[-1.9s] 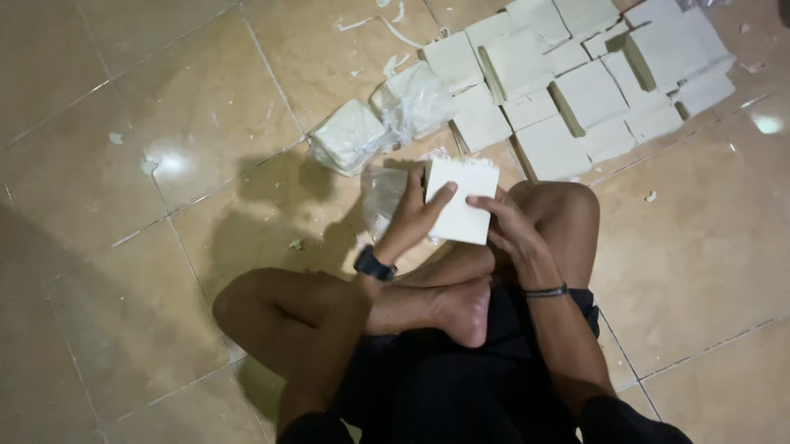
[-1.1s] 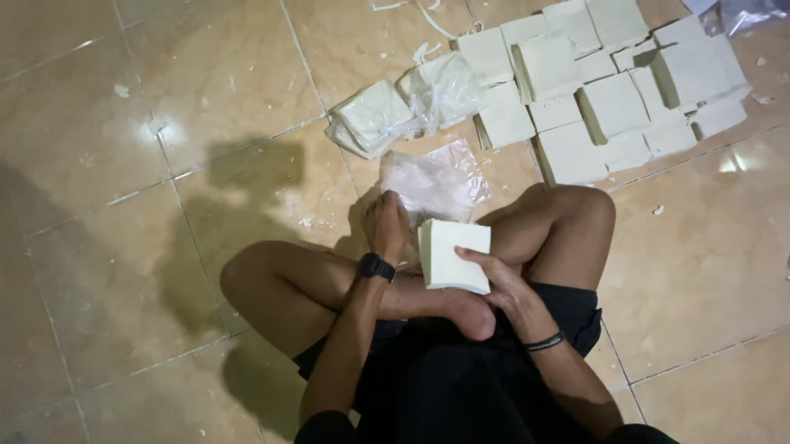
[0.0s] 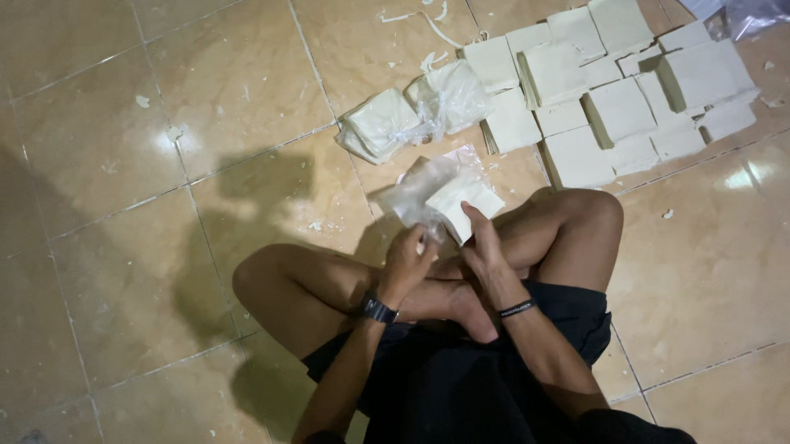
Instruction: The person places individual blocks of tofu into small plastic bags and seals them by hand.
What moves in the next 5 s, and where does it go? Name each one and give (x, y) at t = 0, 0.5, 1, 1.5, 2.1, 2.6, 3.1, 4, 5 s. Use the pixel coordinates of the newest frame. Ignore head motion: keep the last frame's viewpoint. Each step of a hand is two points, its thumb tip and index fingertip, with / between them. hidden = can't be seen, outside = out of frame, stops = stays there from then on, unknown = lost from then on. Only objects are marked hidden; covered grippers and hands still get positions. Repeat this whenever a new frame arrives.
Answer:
white square tofu stack: (465, 205) (450, 229) (447, 235) (449, 234) (487, 216) (457, 192) (440, 186) stops
clear plastic bag: (417, 197) (411, 227) (407, 224) (433, 225) (471, 220) (452, 202) (441, 197) (431, 197) (443, 191)
left hand: (438, 247)/(434, 249) (476, 214)/(467, 215) (471, 226)/(453, 217) (540, 256)/(529, 222) (467, 267)/(461, 264) (464, 267)/(451, 251) (445, 273)/(428, 247) (436, 268)/(428, 264) (460, 212)/(467, 204)
right hand: (460, 207)/(453, 213) (451, 250)/(443, 236) (451, 259)/(445, 246) (448, 245)/(446, 239) (488, 225)/(485, 215) (451, 207)/(460, 197) (443, 176)/(446, 192) (443, 181)/(438, 184) (483, 218)/(482, 226)

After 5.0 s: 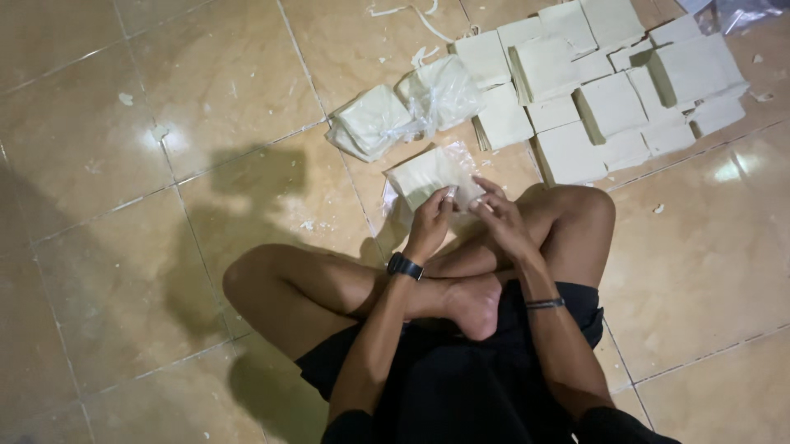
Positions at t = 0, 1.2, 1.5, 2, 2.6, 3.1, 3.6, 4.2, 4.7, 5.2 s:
left hand: (450, 206)/(457, 198) (439, 175)/(447, 176) (431, 180)/(429, 170) (442, 192)/(439, 183) (436, 179)/(437, 177) (436, 189)/(443, 184) (427, 187)/(428, 190) (429, 233)/(418, 241) (432, 186)/(435, 191) (439, 196)/(440, 195)
right hand: (473, 212)/(472, 221) (458, 174)/(453, 156) (439, 182)/(430, 174) (436, 188)/(441, 184) (436, 202)/(433, 198) (434, 201)/(435, 179) (443, 190)/(441, 191) (458, 168)/(458, 172) (459, 183)/(459, 186) (431, 181)/(429, 179)

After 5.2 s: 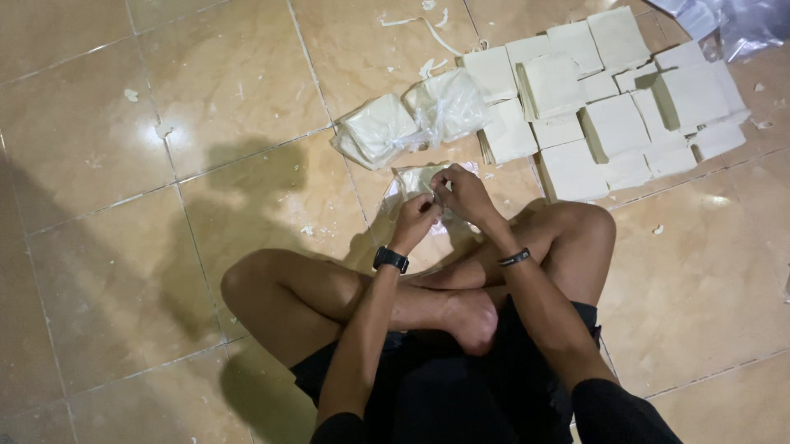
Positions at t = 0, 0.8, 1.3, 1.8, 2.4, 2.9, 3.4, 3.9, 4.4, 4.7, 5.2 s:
left hand: (442, 207)/(444, 206) (438, 198)/(438, 210) (438, 200)/(433, 213) (435, 199)/(435, 209) (434, 197)/(433, 204) (437, 210)/(437, 216) (460, 239)/(450, 213) (451, 260)/(451, 243) (437, 226)/(438, 225) stops
right hand: (435, 192)/(433, 190) (448, 197)/(442, 196) (439, 219)/(443, 216) (441, 216)/(440, 213) (444, 207)/(444, 208) (441, 222)/(443, 220) (446, 207)/(443, 217) (439, 220)/(441, 230) (439, 222)/(436, 226) (447, 220)/(439, 220) (446, 221)/(439, 221)

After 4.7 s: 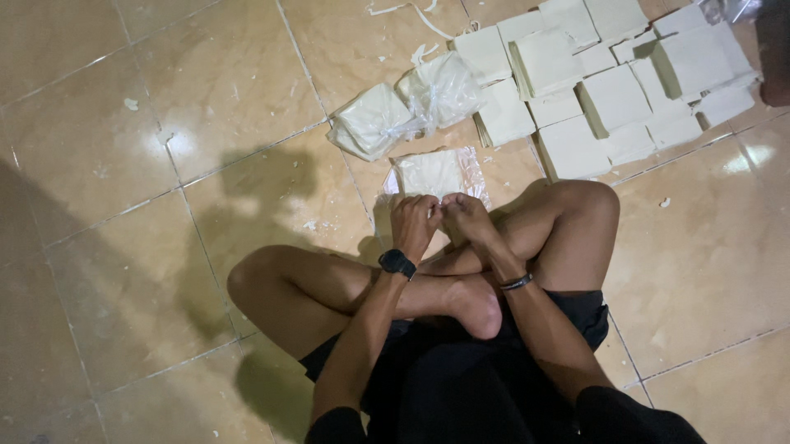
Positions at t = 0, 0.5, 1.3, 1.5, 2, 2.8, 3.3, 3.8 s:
white square tofu stack: (430, 175) (432, 174) (428, 176) (431, 171) (465, 170) (691, 223) (672, 211) hidden
clear plastic bag: (430, 179) (433, 178) (427, 181) (430, 176) (465, 176) (686, 228) (666, 213) hidden
clear plastic bag: (470, 171) (470, 171) (470, 171) (441, 205) (485, 194) (586, 186) (666, 187) (666, 187)
left hand: (441, 212)/(439, 212) (441, 208)/(436, 214) (429, 185)/(409, 195) (429, 181)/(411, 189) (465, 184)/(433, 170) (477, 165)/(473, 157) (367, 117)/(345, 144) (379, 99)/(341, 124)
right hand: (447, 206)/(439, 206) (447, 207)/(440, 207) (437, 171)/(462, 174) (436, 175)/(451, 180) (457, 184)/(466, 173) (685, 230)/(678, 221) (591, 185)/(580, 187) (376, 103)/(398, 75)

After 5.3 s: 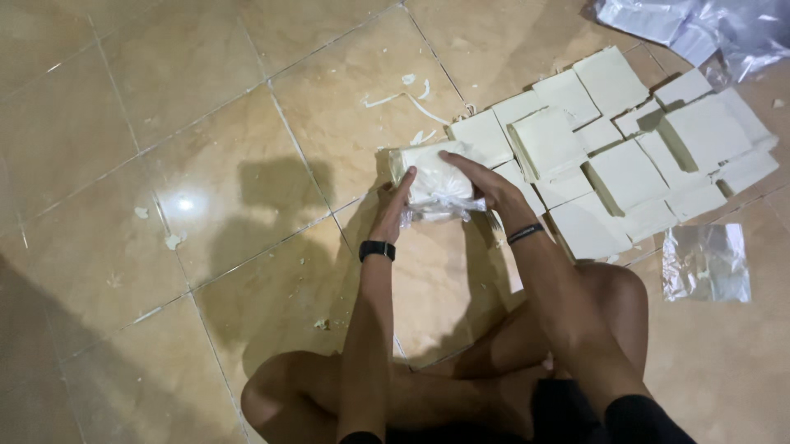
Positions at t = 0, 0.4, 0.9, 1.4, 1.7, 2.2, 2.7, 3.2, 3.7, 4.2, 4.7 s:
clear plastic bag: (705, 263) (705, 263) (705, 263) (705, 263) (705, 263) (703, 246) (729, 263) (483, 298) (444, 340) (441, 329) (455, 348)
knotted bag of white tofu: (439, 180) (441, 177) (456, 205) (708, 348) outside outside outside stops
knotted bag of white tofu: (407, 173) (410, 173) (416, 190) (645, 299) outside (769, 327) (757, 341) stops
left hand: (419, 173)/(391, 191) (406, 155)/(412, 171) (463, 175)/(411, 185) (731, 321)/(686, 289) outside (731, 321)/(767, 288) (719, 279)/(717, 278) (458, 306)/(465, 340) (423, 341)/(430, 336) (435, 345)/(422, 313) (440, 335)/(452, 351)
right hand: (439, 147)/(451, 168) (444, 150)/(442, 173) (460, 198)/(449, 194) (701, 402)/(731, 343) outside outside outside (515, 287)/(513, 303) (438, 327)/(440, 289) (433, 339)/(441, 347) (454, 327)/(453, 348)

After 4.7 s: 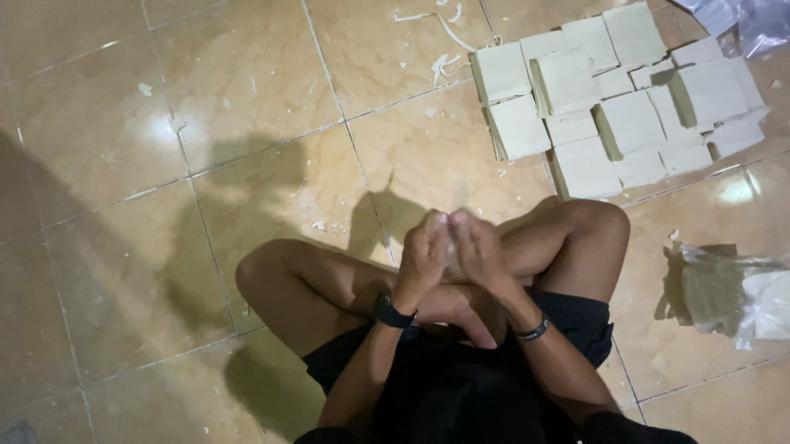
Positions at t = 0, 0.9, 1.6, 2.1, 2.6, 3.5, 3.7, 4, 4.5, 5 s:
clear plastic bag: (451, 250) (466, 251) (467, 249) (469, 246) (465, 241) (464, 251) (462, 255) (456, 266) (459, 263) (452, 246)
left hand: (444, 224)/(452, 243) (453, 245)/(447, 243) (461, 254)/(455, 256) (456, 256)/(451, 254) (453, 253)/(456, 259) (465, 265)/(453, 255) (431, 288)/(459, 266) (428, 241)/(453, 257) (463, 272)/(464, 267) (450, 242)/(449, 243)
right hand: (455, 226)/(450, 249) (468, 239)/(466, 241) (488, 242)/(478, 257) (477, 247)/(478, 251) (474, 238)/(472, 258) (471, 253)/(475, 248) (474, 253)/(474, 249) (474, 260)/(474, 254) (466, 261)/(465, 254) (458, 243)/(460, 239)

